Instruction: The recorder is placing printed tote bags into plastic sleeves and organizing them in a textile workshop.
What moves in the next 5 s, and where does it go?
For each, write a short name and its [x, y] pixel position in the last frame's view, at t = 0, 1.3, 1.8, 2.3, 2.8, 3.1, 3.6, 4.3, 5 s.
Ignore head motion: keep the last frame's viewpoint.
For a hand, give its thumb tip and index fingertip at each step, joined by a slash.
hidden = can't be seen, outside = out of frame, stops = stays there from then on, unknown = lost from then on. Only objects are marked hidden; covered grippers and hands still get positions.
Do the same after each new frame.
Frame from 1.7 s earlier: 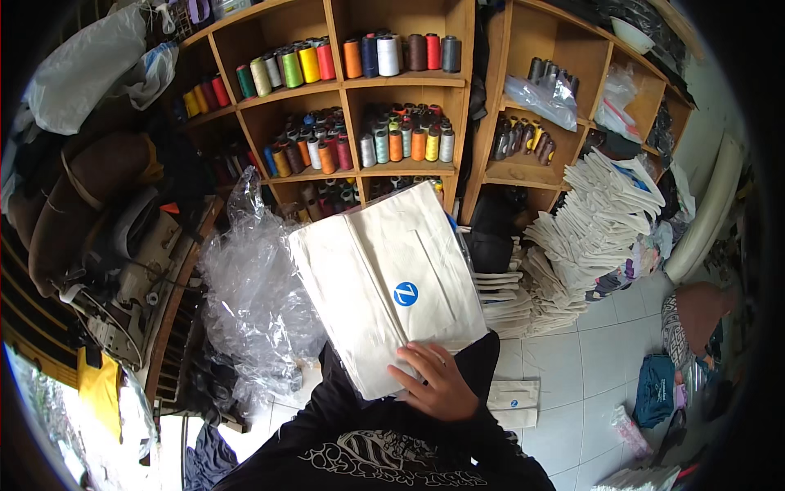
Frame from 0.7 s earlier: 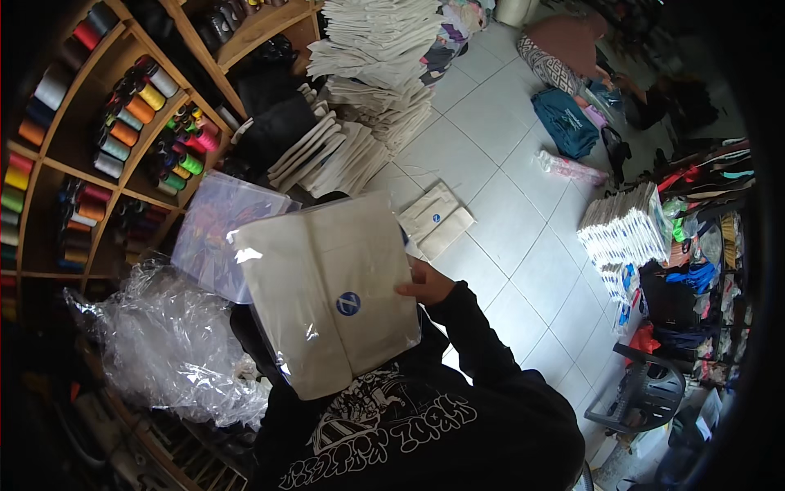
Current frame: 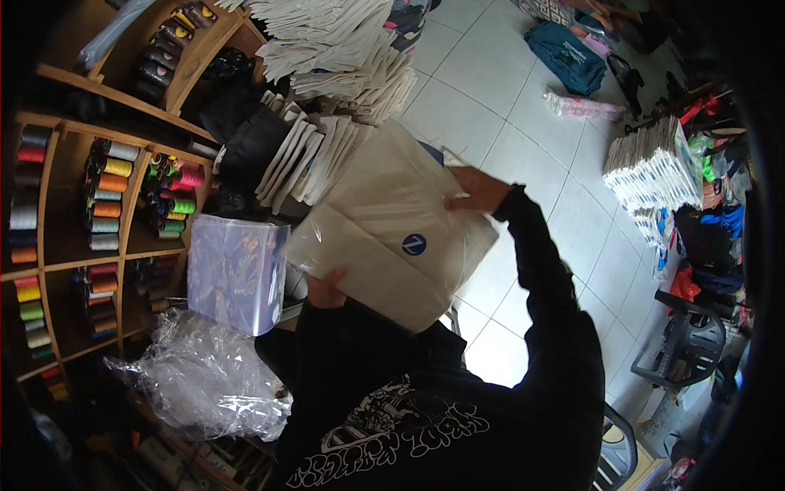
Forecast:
cream tote bag with round blue logo in plastic sleeve: [395, 227] [453, 198] [442, 182] [442, 182] [446, 178] [444, 178] [441, 182] [428, 204] [428, 204]
left hand: [335, 267]/[335, 243] [387, 271]/[374, 250] [383, 269]/[380, 248] [365, 277]/[380, 260] [268, 340]/[266, 308] [290, 367]/[280, 337] [311, 372]/[298, 341] [296, 358]/[296, 348] [271, 321]/[270, 306]
right hand: [448, 207]/[441, 174] [457, 210]/[458, 206] [467, 216]/[485, 231] [427, 236]/[434, 220] [430, 234]/[430, 216] [432, 239]/[438, 223] [429, 238]/[444, 230] [419, 203]/[420, 204] outside

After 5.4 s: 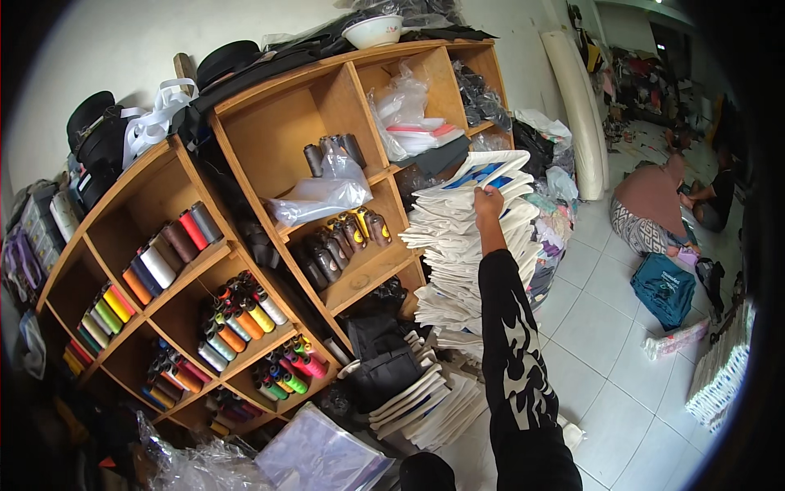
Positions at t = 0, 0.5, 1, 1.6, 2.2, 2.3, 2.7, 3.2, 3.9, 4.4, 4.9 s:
cream tote bag with blue and yellow circle print: [483, 174] [474, 181] [382, 427] outside outside outside outside outside stops
left hand: outside outside outside/[296, 482] outside [343, 486]/[330, 471] [341, 484]/[331, 470] [319, 472]/[319, 468] [280, 457]/[288, 458] [285, 465]/[288, 463] [293, 476]/[300, 470] [311, 465]/[299, 454]
right hand: [474, 188]/[480, 189] [505, 194]/[507, 186] [480, 459]/[468, 421] outside outside outside outside outside [310, 470]/[314, 468] outside outside

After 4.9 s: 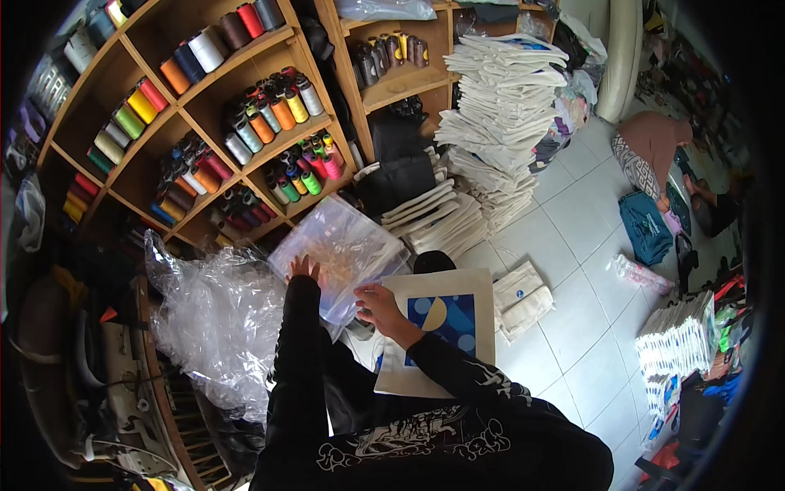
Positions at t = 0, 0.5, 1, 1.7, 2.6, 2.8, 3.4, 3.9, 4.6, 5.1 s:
clear plastic sleeve: [340, 252] [322, 252] [317, 255] [315, 256] [313, 255] [314, 254] [311, 258] [316, 254] [323, 251] [325, 253]
left hand: [319, 266]/[307, 256] [347, 305]/[336, 279] [351, 302]/[344, 289] [343, 290]/[342, 286] [325, 276]/[323, 272] [333, 280]/[331, 277] [352, 262]/[347, 253] [350, 256]/[348, 254] [346, 250]/[343, 247] [334, 250]/[330, 248]
right hand: [356, 291]/[359, 290] [350, 286]/[350, 282] [355, 284]/[353, 281] [357, 285]/[355, 282] [347, 303]/[358, 290] [354, 278]/[368, 265] [364, 272]/[364, 270] [369, 270]/[393, 246] [398, 251]/[406, 248] [360, 295]/[388, 275]

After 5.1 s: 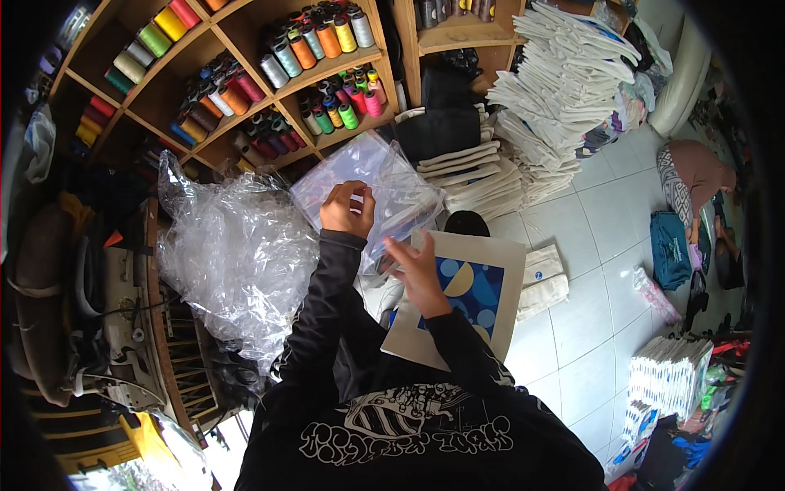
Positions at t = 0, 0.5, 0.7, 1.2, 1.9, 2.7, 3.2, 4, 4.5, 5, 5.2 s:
cream tote bag with blue and yellow circle print: [460, 300] [460, 300] [460, 300] [460, 300] [460, 300] [458, 301] [455, 305] [465, 305] [477, 290] [480, 276] [473, 280]
left hand: [369, 192]/[365, 188] [376, 252]/[364, 232] [358, 243]/[355, 231] [368, 259]/[366, 247] [358, 252]/[356, 239] [320, 182]/[323, 174] [348, 235]/[350, 227] [369, 247]/[370, 238] [373, 249]/[373, 235] [383, 253]/[383, 238] [385, 255]/[386, 239]
right hand: [388, 244]/[421, 228] [376, 257]/[399, 229] [377, 257]/[400, 231] [370, 248]/[394, 241] [436, 275]/[451, 249] [485, 270]/[496, 239] [478, 274]/[495, 245] [500, 278]/[512, 251] [524, 269]/[535, 250] [519, 308]/[512, 311] [495, 327]/[501, 325]

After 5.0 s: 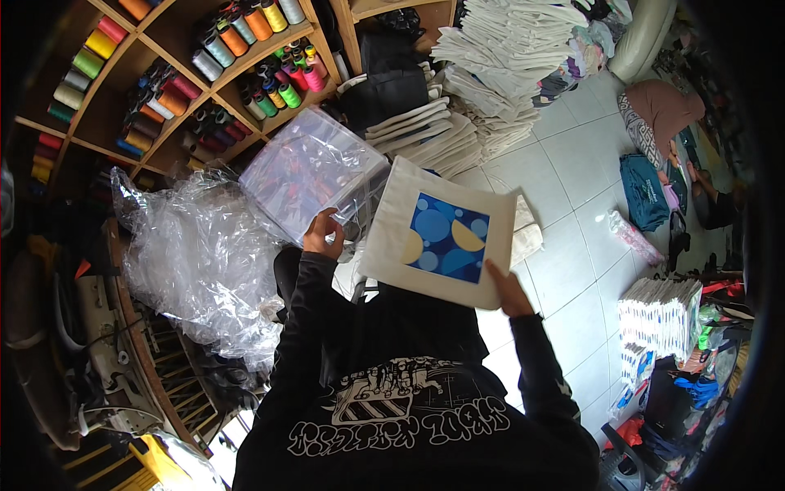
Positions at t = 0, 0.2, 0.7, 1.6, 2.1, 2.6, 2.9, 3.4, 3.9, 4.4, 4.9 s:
cream tote bag with blue and yellow circle print: [443, 236] [437, 241] [433, 240] [431, 254] [431, 263] [436, 259] [442, 254] [434, 255] [432, 255] [443, 249] [432, 238]
clear plastic sleeve: [316, 174] [317, 175] [319, 176] [316, 182] [315, 188] [317, 203] [313, 202] [306, 202] [304, 205] [306, 205] [309, 187]
left hand: [337, 228]/[334, 212] [340, 229]/[337, 213] [340, 233]/[339, 215] [344, 235]/[339, 223] [361, 239]/[352, 229] [368, 244]/[360, 238] [364, 241]/[356, 236] [356, 236]/[349, 232] [350, 237]/[344, 234] [353, 237]/[346, 233] [330, 226]/[325, 224]
right hand: [488, 264]/[482, 267] [466, 286]/[473, 283] [450, 212]/[467, 180] [475, 232]/[466, 216] [455, 264]/[451, 243] [459, 269]/[462, 235] [475, 244]/[484, 221] [480, 256]/[478, 237] [475, 256]/[480, 226] [405, 314]/[426, 262] [439, 280]/[433, 263]

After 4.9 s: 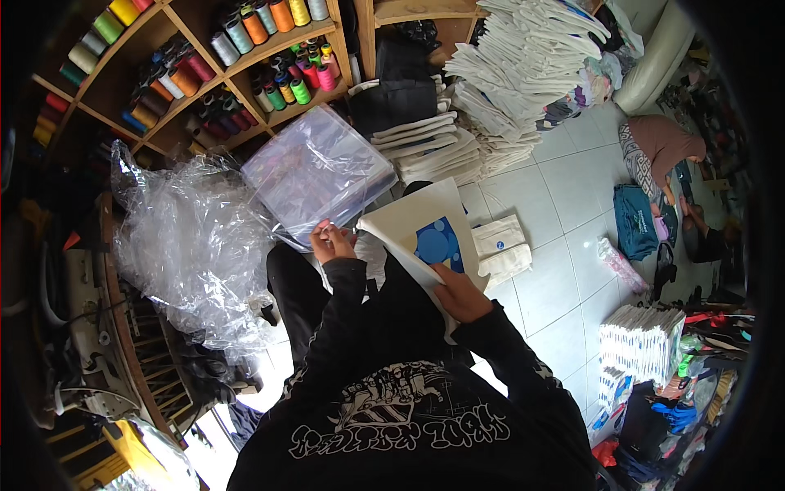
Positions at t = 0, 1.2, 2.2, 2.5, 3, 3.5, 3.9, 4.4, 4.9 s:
cream tote bag with blue and yellow circle print: [429, 248] [426, 269] [432, 268] [431, 266] [421, 273] stops
left hand: [330, 225]/[325, 223] [349, 228]/[348, 222] [297, 214]/[298, 205] [299, 226]/[301, 217] [298, 232]/[298, 218] [303, 236]/[278, 233] [330, 224]/[281, 214] [306, 229]/[297, 223] [290, 229]/[281, 226]
right hand: [435, 289]/[431, 271] [436, 310]/[429, 292] [435, 322]/[430, 312] [423, 335]/[426, 312] [352, 193]/[360, 173] [337, 162]/[343, 159] [342, 160]/[347, 159] [351, 156]/[354, 151] [355, 167]/[360, 162]

